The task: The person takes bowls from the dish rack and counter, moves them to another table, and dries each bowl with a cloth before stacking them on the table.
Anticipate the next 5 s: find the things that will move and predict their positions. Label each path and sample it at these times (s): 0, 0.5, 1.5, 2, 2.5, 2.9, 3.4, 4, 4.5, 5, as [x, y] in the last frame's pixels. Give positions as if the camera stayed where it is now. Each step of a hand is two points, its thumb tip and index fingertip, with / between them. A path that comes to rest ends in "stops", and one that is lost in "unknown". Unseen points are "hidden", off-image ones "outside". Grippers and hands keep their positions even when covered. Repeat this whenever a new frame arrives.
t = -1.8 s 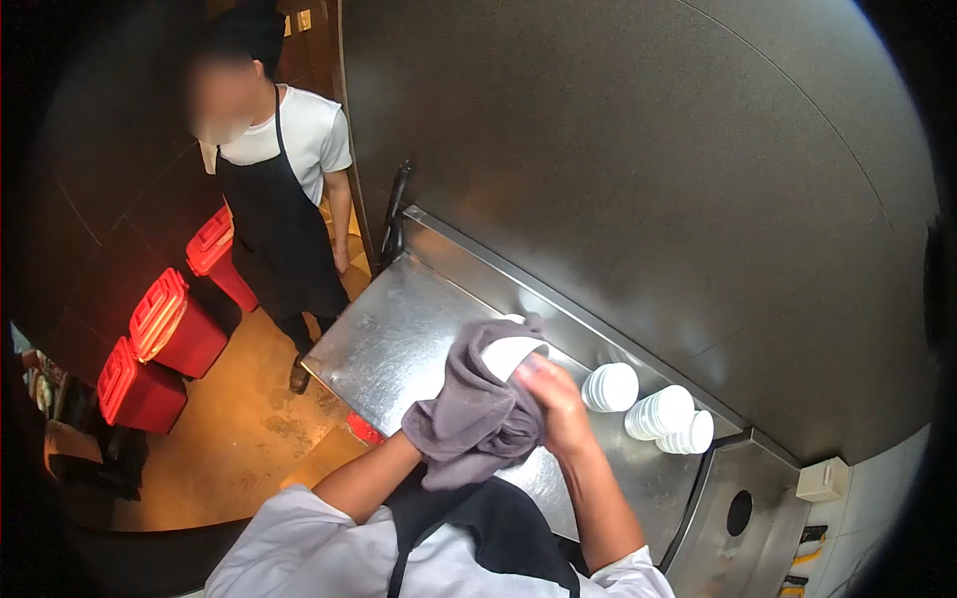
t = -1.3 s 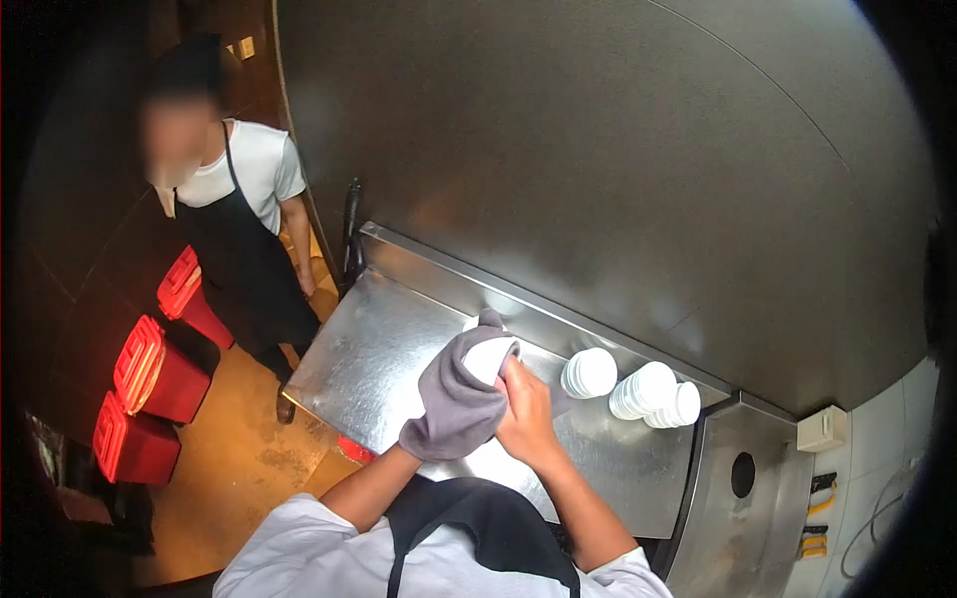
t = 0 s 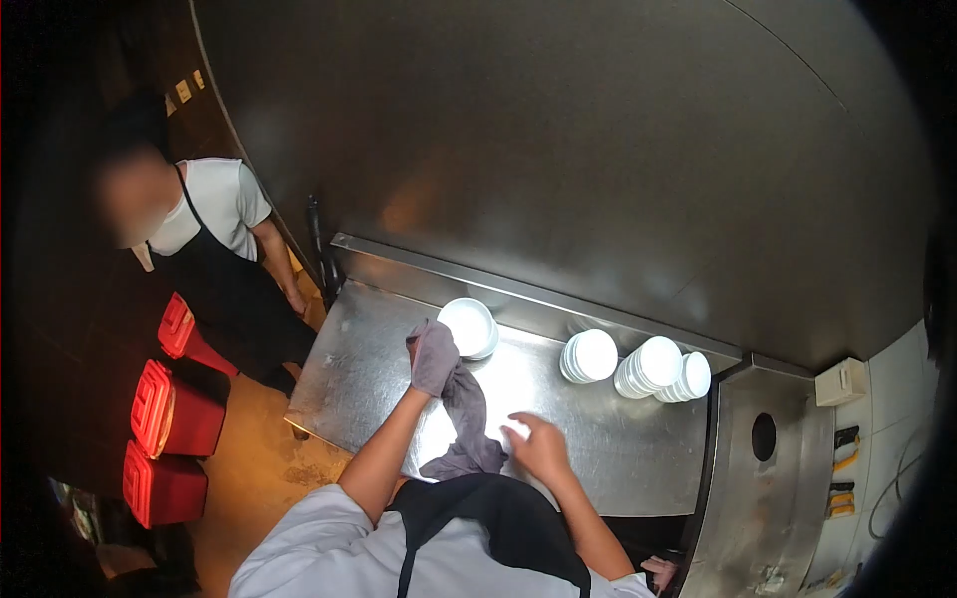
gray-purple cloth: [461, 407] [462, 403] [429, 402] [407, 421] [345, 436] [413, 401] [444, 434] [380, 412] [441, 412] [427, 418]
small white bowl: [594, 354] [594, 352] [589, 353] [585, 353] [588, 348] [630, 323] [481, 386] [353, 332] [421, 372] [455, 377]
left hand: [447, 345]/[442, 342] [458, 334]/[451, 332] [405, 396]/[415, 367] [307, 403]/[366, 377] [353, 439]/[371, 381] [456, 418]/[442, 354] [485, 396]/[483, 350] [358, 346]/[350, 297] [430, 398]/[424, 343] [453, 399]/[444, 347]
right hand: [510, 430]/[518, 416] [583, 380]/[588, 377] [577, 380]/[583, 379] [572, 372]/[592, 335] [577, 369]/[596, 324] [621, 341]/[654, 311] [470, 446]/[497, 368] [472, 437]/[465, 410] [461, 371]/[446, 352] [452, 393]/[445, 371]

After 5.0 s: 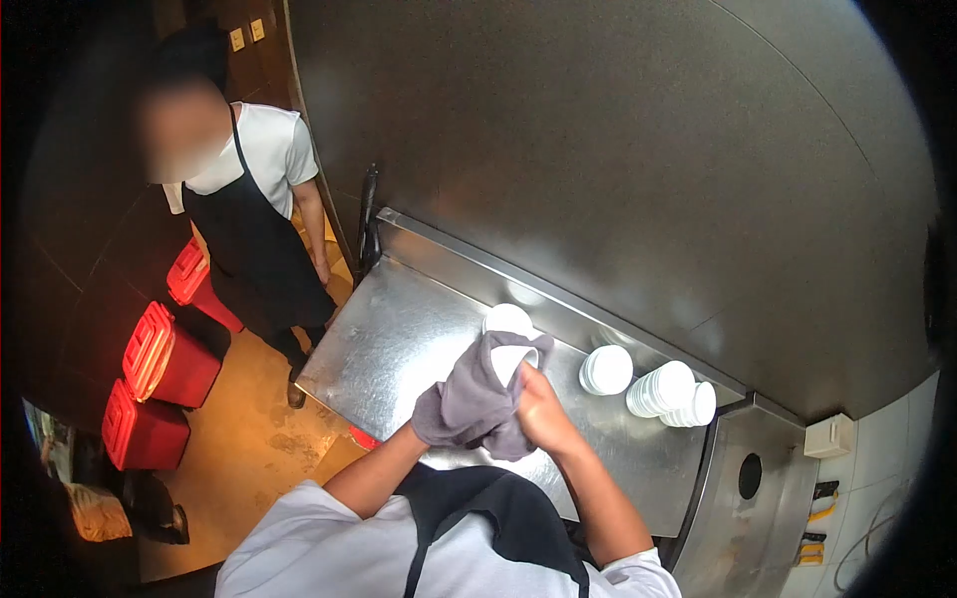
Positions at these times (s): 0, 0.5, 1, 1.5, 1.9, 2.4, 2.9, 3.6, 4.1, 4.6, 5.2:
gray-purple cloth: [476, 404] [489, 408] [485, 414] [487, 410] [484, 377] [452, 398] [434, 406] [462, 397] [531, 395] [524, 396] [481, 400]
small white bowl: [510, 366] [506, 372] [487, 329] [513, 321] stops
small white bowl: [610, 369] [610, 369] [610, 369] [617, 366] [617, 356] [446, 335] [466, 368] [499, 374] [492, 355] [493, 336] [494, 320]
left hand: [511, 387]/[505, 336] [490, 412]/[483, 393] [487, 348]/[476, 340] [504, 323]/[494, 324] [494, 350]/[498, 335] [474, 369]/[452, 321] [482, 381]/[473, 337] [503, 380]/[497, 344] [492, 367]/[499, 343] [533, 394]/[536, 367] [481, 333]/[481, 329]
right hand: [503, 382]/[496, 360] [503, 436]/[517, 396] [494, 441]/[495, 425] [603, 391]/[610, 382] [603, 380]/[605, 377] [510, 467]/[519, 442] [472, 402]/[473, 378] [510, 389]/[502, 361] [612, 370]/[605, 352] [531, 427]/[538, 394] [492, 445]/[495, 438]

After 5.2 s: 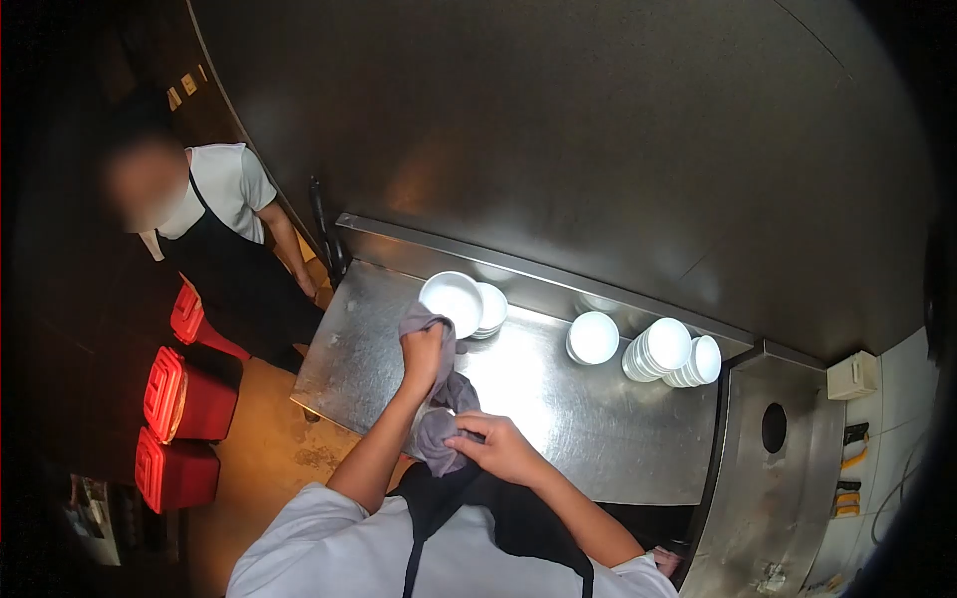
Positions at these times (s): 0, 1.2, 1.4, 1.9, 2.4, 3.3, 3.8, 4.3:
gray-purple cloth: [446, 389] [352, 354] [400, 372] [399, 407] [310, 378] [410, 398] [450, 412] [495, 404]
small white bowl: [450, 305] [479, 299] stops
small white bowl: [594, 336] [592, 329] [579, 314] [389, 339] [277, 303] [431, 346] [430, 350] [481, 388]
left hand: [440, 320]/[441, 316] [349, 331]/[362, 302] [422, 356]/[408, 320] [323, 331]/[385, 305] [252, 325]/[257, 296] [442, 375]/[427, 323] [436, 364]/[432, 332] [475, 371]/[488, 363]
right hand: [456, 434]/[460, 426] [614, 340]/[605, 337] [591, 339]/[586, 335] [433, 432]/[459, 377] [469, 433]/[474, 406] [452, 377]/[453, 363] [522, 420]/[520, 366] [522, 365]/[495, 346]

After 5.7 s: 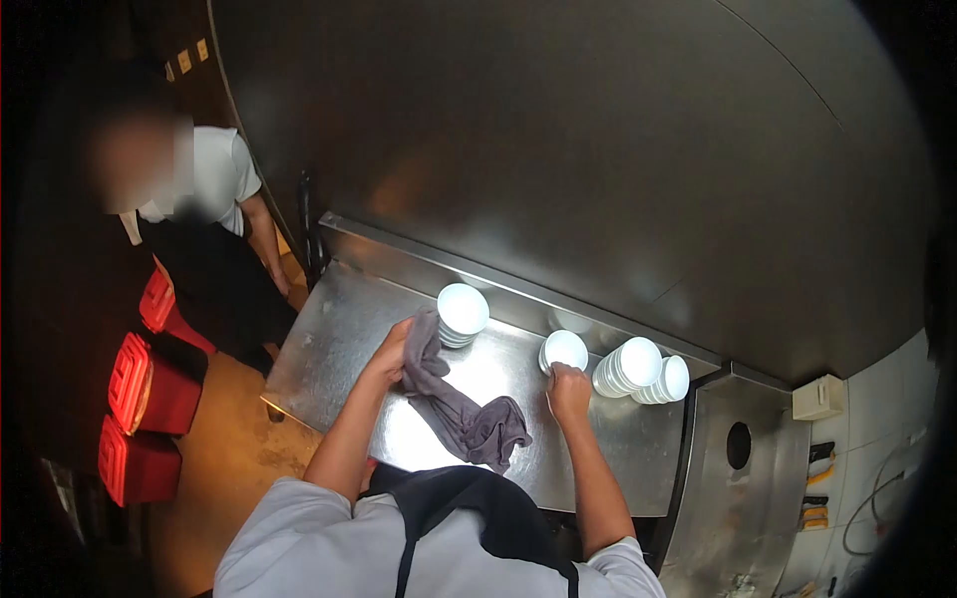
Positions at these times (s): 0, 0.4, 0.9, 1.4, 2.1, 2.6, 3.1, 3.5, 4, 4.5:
gray-purple cloth: [458, 411] [382, 391] [383, 429] [365, 422] [408, 420] [398, 417] [388, 440] [421, 411] [455, 400] [462, 403]
small white bowl: [564, 351] [566, 345] [420, 383] [322, 367] [404, 378] [408, 365] [377, 432] [404, 377] [458, 439] [464, 364]
left hand: [426, 319]/[433, 318] [375, 347]/[376, 335] [435, 400]/[412, 365] [291, 372]/[301, 342] [415, 406]/[410, 365] [424, 411]/[416, 367] [359, 416]/[388, 388] [368, 405]/[375, 360] [450, 406]/[456, 383] [447, 357]/[453, 347]
right hand: [553, 372]/[554, 371] [586, 357]/[579, 351] [448, 414]/[453, 394] [487, 433]/[487, 417] [426, 373]/[409, 369] [417, 411]/[411, 378] [391, 429]/[373, 400] [464, 369]/[452, 360] [468, 383]/[443, 374] [492, 373]/[485, 371]

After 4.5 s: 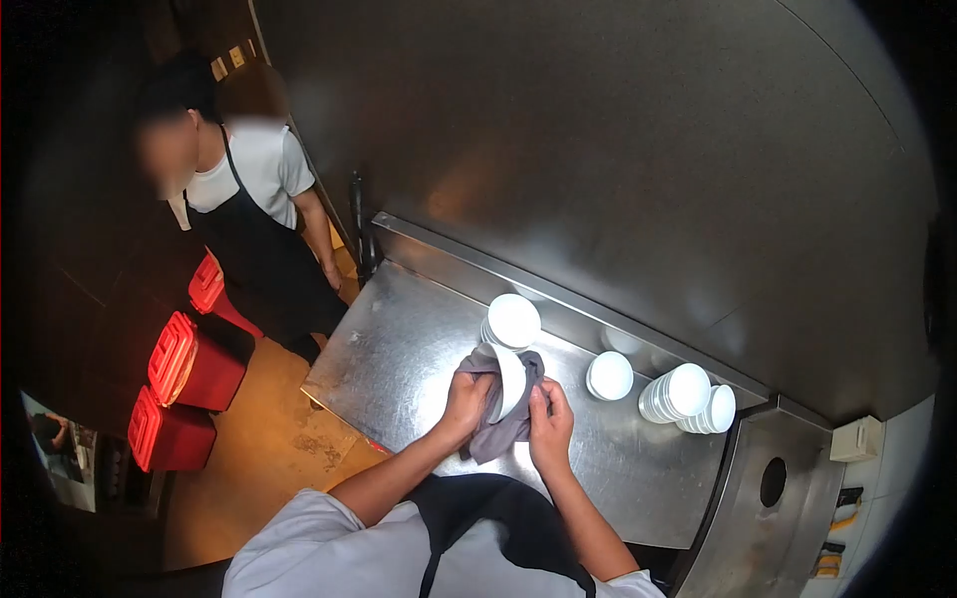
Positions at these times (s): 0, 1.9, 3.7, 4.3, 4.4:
gray-purple cloth: [501, 419] [366, 441] [374, 433] [389, 442] [410, 427]
small white bowl: [507, 381] [519, 318] stops
small white bowl: [610, 375] hidden [402, 358] [457, 355] [468, 341]
left hand: [491, 370]/[499, 360] [383, 412]/[387, 379] [374, 419]/[386, 394] [376, 422]/[407, 413] [421, 395]/[443, 390]
right hand: [535, 392]/[528, 389] [497, 436]/[501, 426] [417, 443]/[406, 394] [420, 420]/[419, 391] [420, 425]/[420, 402]

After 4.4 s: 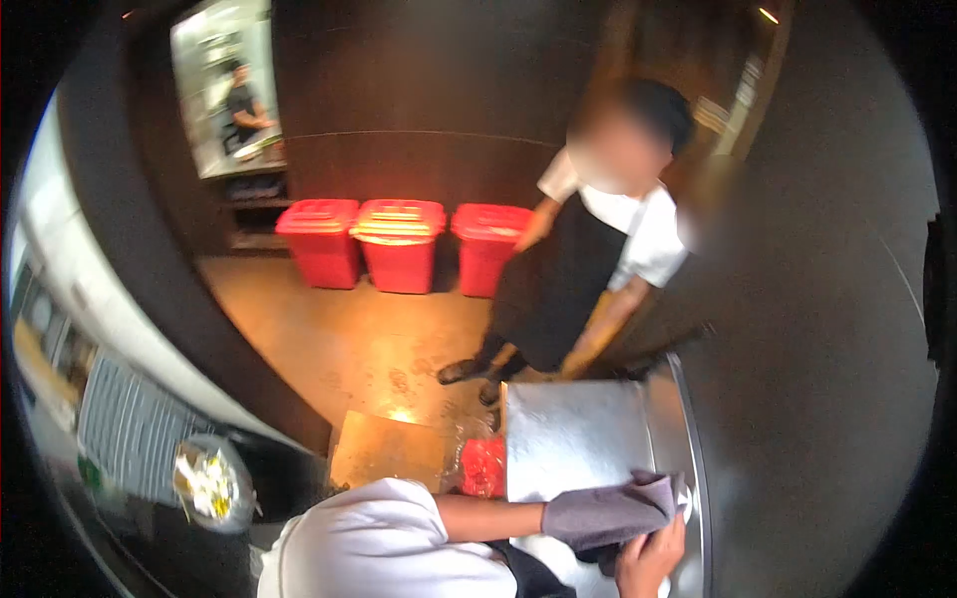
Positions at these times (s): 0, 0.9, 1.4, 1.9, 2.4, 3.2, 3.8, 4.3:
gray-purple cloth: [610, 513] [634, 546] [633, 519] [608, 531] [643, 538] [599, 531] [636, 502] [632, 533]
small white bowl: hidden [674, 596] [674, 596] [663, 595] outside [660, 530] [675, 466] [671, 504]
left hand: [624, 500]/[646, 512] [643, 543]/[654, 527] [661, 510]/[668, 498] [666, 495]/[667, 489] [686, 501]/[683, 501] [621, 549]/[657, 514] [658, 494]/[677, 443] [630, 523]/[645, 501]
right hand: [643, 522]/[654, 511] [680, 549]/[686, 530] [618, 568]/[613, 564] outside/[636, 597] outside [621, 566]/[660, 560] [664, 528]/[683, 521] [709, 531]/[697, 511]

